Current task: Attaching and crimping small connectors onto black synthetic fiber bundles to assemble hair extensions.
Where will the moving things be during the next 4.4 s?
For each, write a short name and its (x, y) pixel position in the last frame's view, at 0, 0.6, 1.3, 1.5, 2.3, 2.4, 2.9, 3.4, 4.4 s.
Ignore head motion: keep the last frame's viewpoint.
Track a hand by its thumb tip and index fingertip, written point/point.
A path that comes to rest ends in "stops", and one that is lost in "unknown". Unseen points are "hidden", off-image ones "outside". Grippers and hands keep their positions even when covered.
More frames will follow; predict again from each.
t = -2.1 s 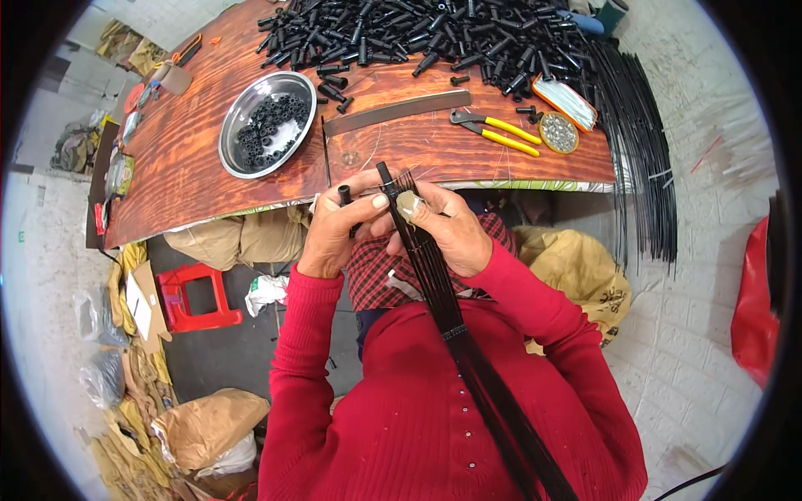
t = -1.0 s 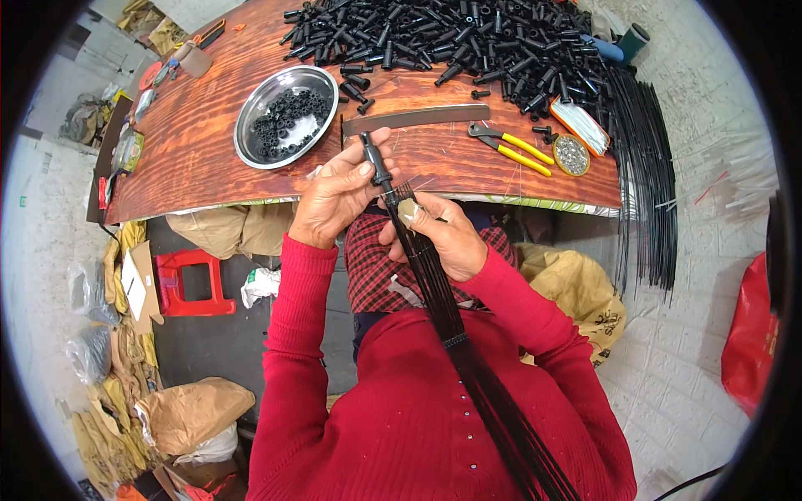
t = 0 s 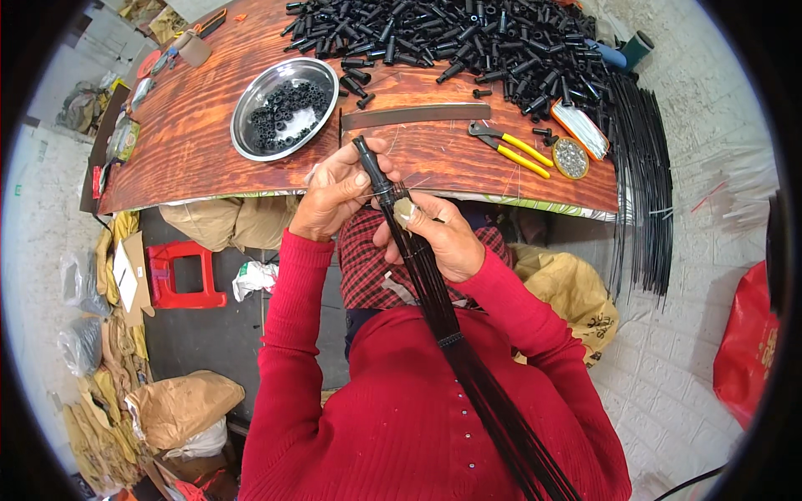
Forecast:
left hand: (365, 174)/(381, 142) (372, 169)/(388, 142) (369, 177)/(386, 150) (366, 175)/(383, 148) (378, 170)/(385, 142) (381, 169)/(384, 139) (378, 168)/(382, 136) (369, 173)/(377, 146) (379, 211)/(370, 148)

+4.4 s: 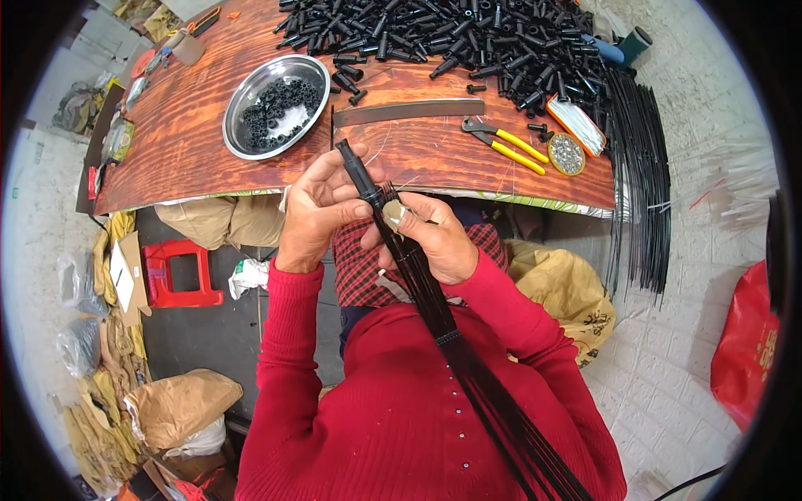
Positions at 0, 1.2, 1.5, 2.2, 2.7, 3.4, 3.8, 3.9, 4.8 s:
bundle of thin black rods: (446, 337) (381, 177) (363, 171) (365, 188) (367, 183) (375, 185) (371, 187) (372, 189) (372, 196)
black plastic tube connector: (357, 170) (371, 67) (356, 72) (343, 86) (345, 92) (353, 90) (347, 95) stops
left hand: (369, 210)/(360, 147) (397, 120)/(337, 83) (361, 98)/(355, 99) (352, 109)/(347, 100) (355, 118)/(346, 103) (362, 110)/(354, 98) (358, 119)/(353, 95) (354, 122)/(350, 96) (358, 139)/(363, 113)
right hand: (395, 208)/(372, 211) (381, 112)/(377, 102) (368, 116)/(373, 94) (367, 145)/(373, 132) (370, 145)/(365, 146) (370, 148)/(380, 147) (366, 149)/(372, 160) (363, 149)/(370, 162) (374, 152)/(366, 151)

